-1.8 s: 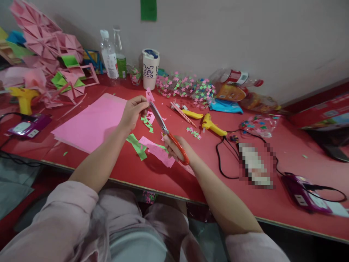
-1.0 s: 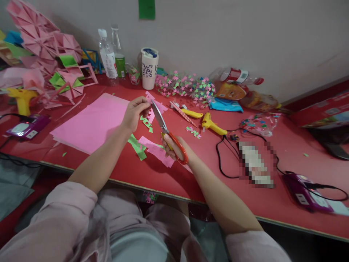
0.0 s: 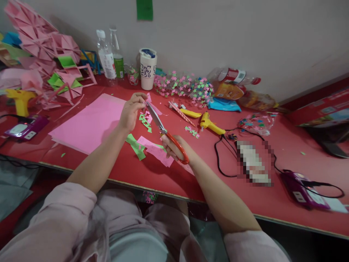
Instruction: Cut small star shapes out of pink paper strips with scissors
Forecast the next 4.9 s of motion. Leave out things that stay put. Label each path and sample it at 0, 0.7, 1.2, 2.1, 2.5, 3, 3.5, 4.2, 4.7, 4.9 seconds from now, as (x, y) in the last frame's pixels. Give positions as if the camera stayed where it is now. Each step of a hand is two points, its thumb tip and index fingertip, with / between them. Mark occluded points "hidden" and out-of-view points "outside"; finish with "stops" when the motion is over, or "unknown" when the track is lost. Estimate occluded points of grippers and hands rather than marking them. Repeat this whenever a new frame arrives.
red-handled scissors: (165, 131) (164, 131) (164, 130) (164, 130) (187, 119) (189, 120) (207, 118) (195, 120) (187, 120) (186, 121)
pink paper strip with star cutouts: (152, 104) (153, 105) (158, 103) (159, 102) (167, 115) (170, 124) (181, 117) (167, 121) (161, 122) (161, 122)
left hand: (143, 106)/(142, 108) (144, 104)/(141, 108) (146, 104)/(145, 109) (148, 105)/(148, 110) (158, 115)/(157, 121) (163, 122)/(161, 129) (162, 126)/(159, 131) (171, 133)/(170, 132) (165, 128)/(165, 134) (164, 126)/(164, 133)
right hand: (159, 135)/(167, 146) (159, 134)/(166, 146) (161, 133)/(165, 146) (158, 134)/(165, 144) (173, 125)/(178, 133) (174, 123)/(180, 130) (190, 121)/(193, 126) (180, 123)/(184, 130) (171, 125)/(177, 132) (170, 126)/(176, 132)

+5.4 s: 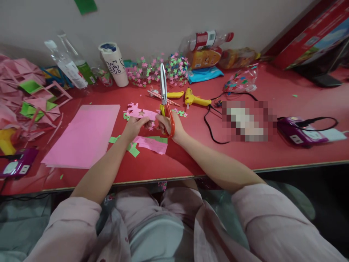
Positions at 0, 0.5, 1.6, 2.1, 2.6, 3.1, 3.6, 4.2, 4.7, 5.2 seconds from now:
red-handled scissors: (165, 103) (159, 109) (150, 122) (148, 121) (148, 121) (149, 120) (151, 117) stops
pink paper strip with star cutouts: (142, 114) (125, 103) (120, 102) (119, 102) (119, 102) (119, 101) (123, 99) (125, 99) stops
left hand: (149, 117)/(151, 124) (132, 103)/(137, 108) (125, 100)/(128, 107) (125, 99)/(128, 107) (123, 99)/(128, 107) (124, 99)/(129, 107) (108, 95)/(110, 95) (124, 100)/(125, 102) (123, 99)/(123, 104) (124, 101)/(124, 110)
right hand: (154, 117)/(161, 119) (148, 115)/(161, 120) (142, 125)/(154, 132) (142, 125)/(155, 132) (142, 126)/(155, 131) (142, 126)/(155, 131) (143, 121)/(157, 127) (143, 123)/(155, 130) stops

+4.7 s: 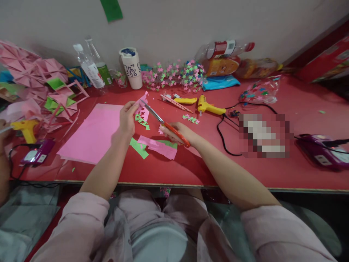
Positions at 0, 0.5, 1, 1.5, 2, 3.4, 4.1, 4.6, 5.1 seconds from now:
pink paper strip with star cutouts: (142, 101) (142, 101) (141, 103) (142, 102) (143, 102) (143, 101) (148, 92) (130, 101) (127, 99)
left hand: (139, 102)/(138, 106) (140, 104)/(139, 112) (137, 106)/(137, 112) (140, 105)/(139, 111) (143, 104)/(142, 113) (143, 103)/(142, 112) (145, 107)/(148, 108) (136, 98)/(139, 106) (134, 99)/(138, 107)
right hand: (157, 128)/(168, 135) (159, 127)/(168, 135) (156, 128)/(168, 136) (157, 128)/(168, 136) (154, 127)/(161, 139) (153, 129)/(163, 137) (161, 119)/(167, 131) (153, 128)/(166, 137) (154, 132)/(166, 139)

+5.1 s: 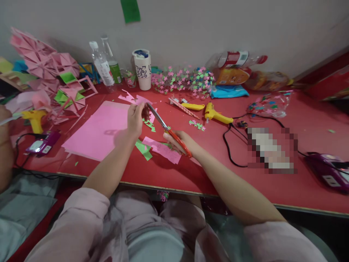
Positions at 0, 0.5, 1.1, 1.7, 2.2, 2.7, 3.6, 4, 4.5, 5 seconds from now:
red-handled scissors: (167, 129) (169, 129) (169, 128) (169, 128) (168, 128) (168, 129) (167, 130) (167, 130) (175, 124) (181, 117)
pink paper strip with star cutouts: (136, 100) (138, 100) (139, 98) (138, 98) (138, 98) (138, 101) (142, 105) (143, 105) (150, 109) (169, 124)
left hand: (144, 100)/(146, 109) (146, 101)/(147, 111) (147, 101)/(147, 109) (146, 102)/(146, 110) (145, 102)/(145, 110) (145, 103)/(146, 114) (151, 105)/(151, 118) (151, 105)/(152, 117) (157, 114)/(154, 124) (167, 131)/(159, 133)
right hand: (160, 135)/(171, 143) (160, 134)/(171, 142) (161, 131)/(171, 140) (161, 132)/(172, 140) (160, 134)/(172, 141) (161, 132)/(170, 142) (160, 131)/(167, 144) (159, 132)/(167, 144) (167, 125)/(172, 136) (171, 129)/(179, 133)

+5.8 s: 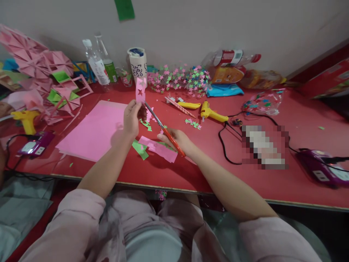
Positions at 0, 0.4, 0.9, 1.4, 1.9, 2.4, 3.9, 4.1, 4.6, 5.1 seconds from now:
pink paper strip with star cutouts: (141, 90) (145, 91) (145, 91) (146, 92) (146, 92) (144, 93) (139, 94) (139, 94) (147, 92) (147, 100)
left hand: (141, 100)/(142, 108) (143, 100)/(142, 111) (144, 101)/(143, 111) (143, 101)/(143, 111) (143, 102)/(142, 111) (142, 103)/(140, 112) (146, 104)/(145, 115) (145, 104)/(145, 114) (136, 99)/(135, 109) (135, 98)/(136, 105)

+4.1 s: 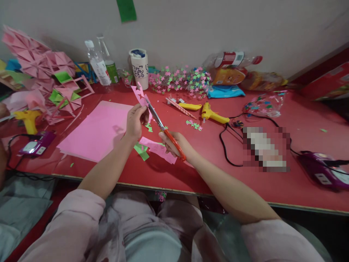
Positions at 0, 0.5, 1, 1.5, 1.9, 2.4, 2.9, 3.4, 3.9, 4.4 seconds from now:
pink paper strip with star cutouts: (140, 95) (148, 93) (148, 101) (152, 105) (153, 105) (153, 106) (153, 105) (152, 105) (151, 107) (152, 100)
left hand: (147, 105)/(146, 115) (137, 100)/(136, 109) (136, 99)/(137, 106) (140, 100)/(140, 108) (139, 100)/(140, 109) (140, 100)/(140, 109) (140, 100)/(140, 109) (140, 100)/(139, 109) (138, 101)/(138, 106) (139, 98)/(139, 105)

